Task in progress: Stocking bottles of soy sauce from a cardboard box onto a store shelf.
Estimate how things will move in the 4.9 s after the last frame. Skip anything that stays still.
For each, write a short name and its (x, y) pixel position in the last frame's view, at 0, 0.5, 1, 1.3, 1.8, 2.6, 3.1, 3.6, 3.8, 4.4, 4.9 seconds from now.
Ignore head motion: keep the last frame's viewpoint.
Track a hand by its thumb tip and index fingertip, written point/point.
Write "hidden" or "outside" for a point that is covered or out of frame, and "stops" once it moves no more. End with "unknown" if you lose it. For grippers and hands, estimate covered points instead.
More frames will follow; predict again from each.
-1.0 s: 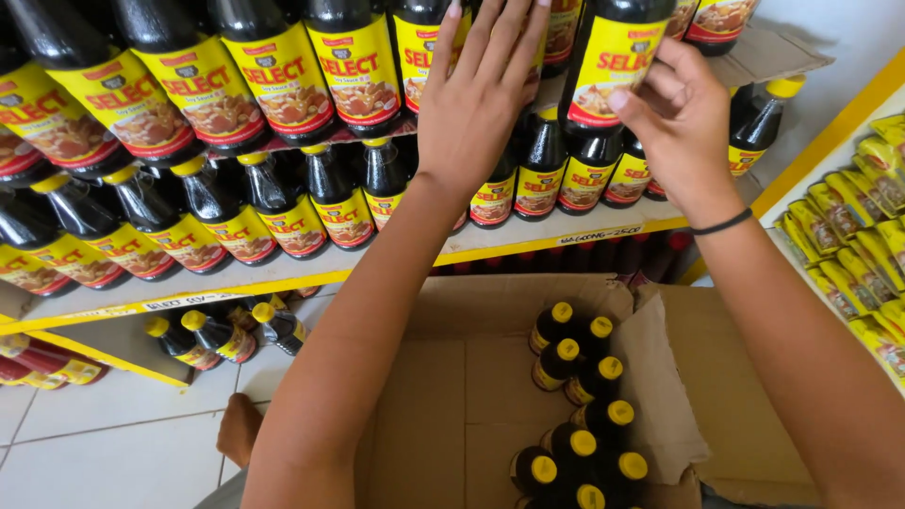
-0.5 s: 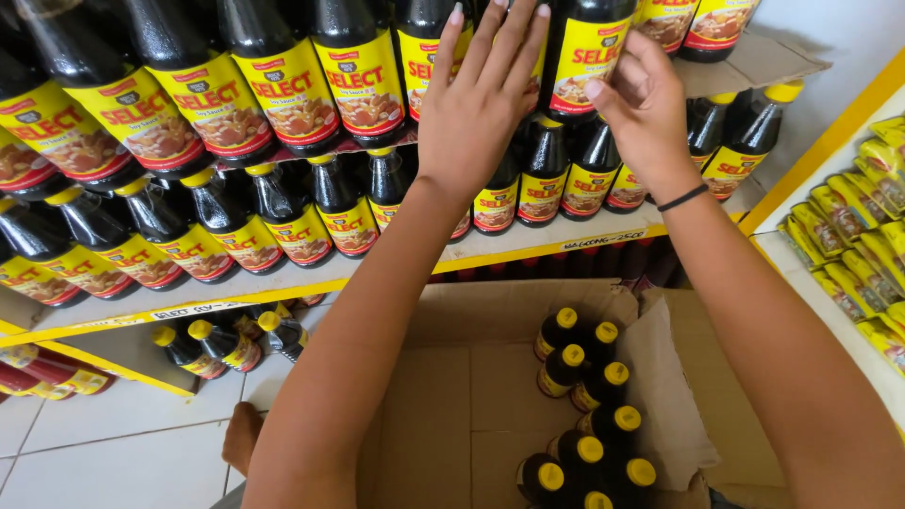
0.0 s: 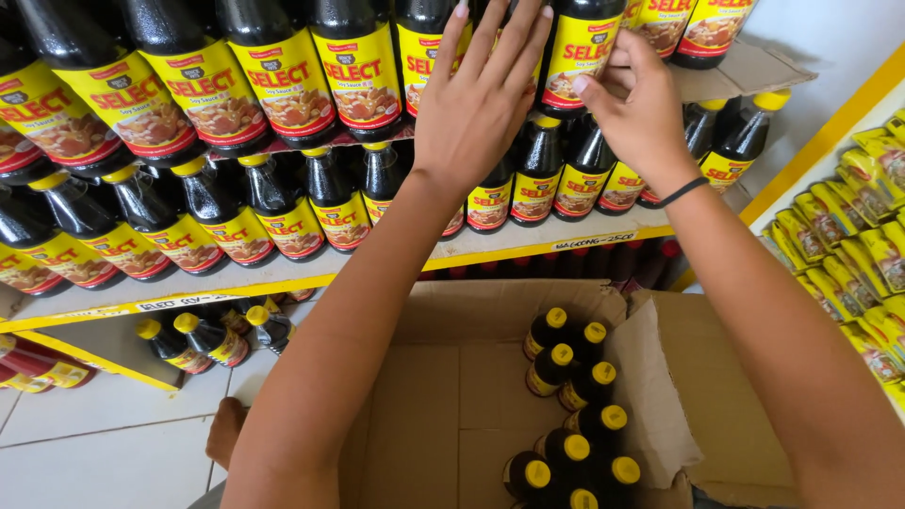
yellow-capped soy sauce bottle: (581, 45) (578, 28) outside outside outside stops
yellow-capped soy sauce bottle: (549, 370) (549, 370) (549, 370) (549, 370) (549, 370) (545, 409) (544, 409) (547, 384) (572, 331) (782, 24) (696, 4)
left hand: (527, 87)/(541, 3) (522, 84)/(535, 1) (522, 92)/outside (517, 101)/(543, 2) (528, 123)/(554, 19) (537, 409)/(528, 376) (529, 424)/(525, 388) (546, 414)/(532, 364) (580, 374)/(554, 317) (729, 105)/(692, 12) (602, 53)/outside
right hand: (578, 82)/(590, 37) (565, 81)/(603, 30) (562, 82)/(604, 16) (562, 83)/(608, 13) (582, 94)/(642, 17) (559, 414)/(556, 386) (566, 413)/(555, 389) (573, 394)/(570, 352) (589, 363)/(604, 306) (696, 109)/(782, 13) (651, 88)/outside

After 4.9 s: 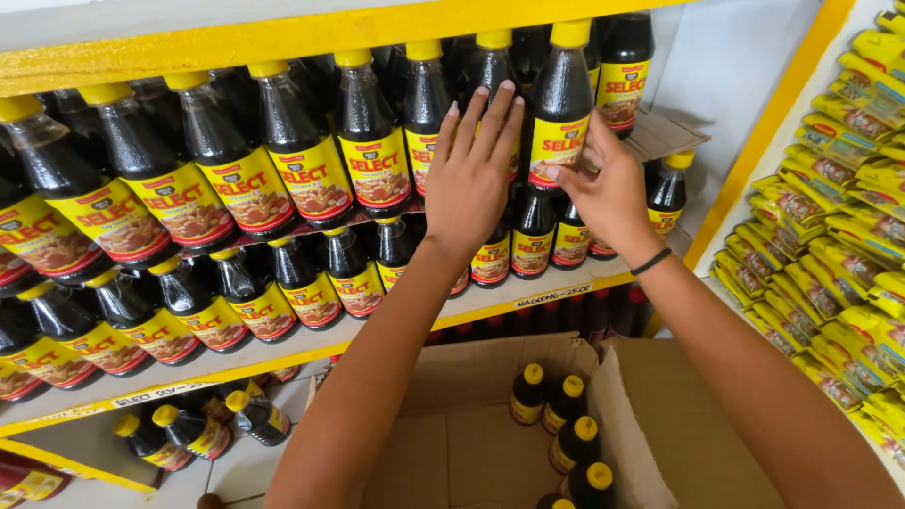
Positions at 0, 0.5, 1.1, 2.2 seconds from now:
yellow-capped soy sauce bottle: (560, 116) (556, 107) (558, 114) (553, 94)
left hand: (500, 153)/(514, 95) (510, 153)/(527, 90) (516, 160)/(538, 107) (530, 201)/(560, 144)
right hand: (547, 172)/(582, 97) (550, 158)/(581, 85) (546, 165)/(580, 93) (565, 199)/(601, 123)

